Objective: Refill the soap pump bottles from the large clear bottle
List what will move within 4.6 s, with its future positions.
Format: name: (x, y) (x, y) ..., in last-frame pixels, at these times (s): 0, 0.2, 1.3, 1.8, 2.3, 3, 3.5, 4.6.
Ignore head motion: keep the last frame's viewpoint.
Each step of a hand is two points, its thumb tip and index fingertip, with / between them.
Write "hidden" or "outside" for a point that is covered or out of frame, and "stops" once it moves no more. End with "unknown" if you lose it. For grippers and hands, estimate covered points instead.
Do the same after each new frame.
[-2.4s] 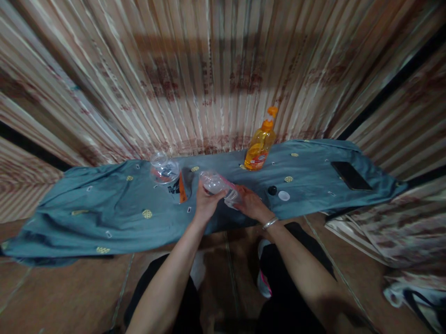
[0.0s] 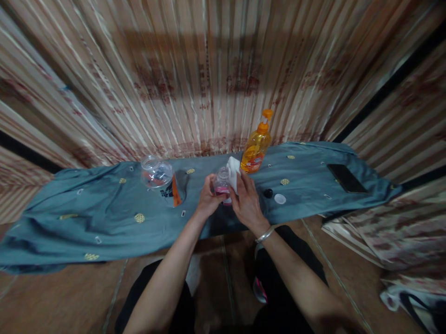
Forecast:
clear bottle with pink label: (222, 185) (215, 184) (212, 187) (215, 186) (217, 187) stops
white paper tissue: (233, 172) (224, 177) (235, 202) stops
black bottle cap: (268, 193) (268, 193) (268, 193) (263, 190) (213, 165) (207, 171) stops
left hand: (222, 182)/(219, 176) (219, 183)/(215, 176) (211, 184)/(207, 178) (218, 194)/(206, 179) (220, 194)/(209, 179) (218, 186)/(212, 178) stops
right hand: (231, 189)/(231, 170) (225, 197)/(220, 179) (243, 199)/(243, 184) (267, 196)/(262, 193) (211, 170)/(209, 166) (210, 175)/(218, 168) (211, 178)/(215, 169) (215, 176)/(212, 172)

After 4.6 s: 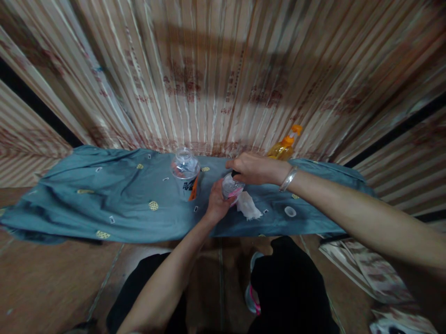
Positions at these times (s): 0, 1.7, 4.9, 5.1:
white paper tissue: (248, 206) (241, 199) (248, 181) (253, 178)
black bottle cap: (236, 173) (234, 172) (237, 167) (243, 166)
left hand: (232, 188)/(227, 180) (228, 202)/(221, 182) (235, 189)/(228, 175) (234, 202)/(231, 182)
right hand: (236, 178)/(232, 173) (244, 205)/(239, 196) (238, 198)/(244, 176) (245, 190)/(252, 170)

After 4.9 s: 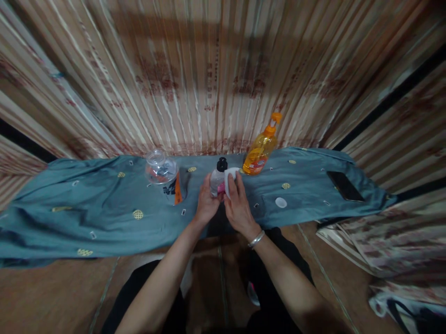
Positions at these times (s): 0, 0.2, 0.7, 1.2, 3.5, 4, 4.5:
clear bottle with pink label: (220, 183) (226, 184) (217, 183) (210, 185) (222, 186) (220, 186) (205, 183)
white paper tissue: (231, 179) (237, 175) (227, 189) (227, 188) (234, 179) (231, 179) (226, 192)
black bottle cap: (222, 164) (228, 163) (210, 162) (192, 161) (224, 167) (222, 166) (196, 162)
left hand: (223, 187)/(215, 174) (224, 201)/(219, 180) (224, 186)/(213, 174) (210, 179)/(204, 176) (221, 198)/(213, 175) (221, 183)/(219, 176) (210, 185)/(195, 178)
right hand: (225, 196)/(228, 174) (232, 188)/(237, 166) (226, 199)/(226, 178) (226, 193)/(220, 181) (230, 188)/(233, 166) (229, 199)/(226, 177) (233, 203)/(223, 189)

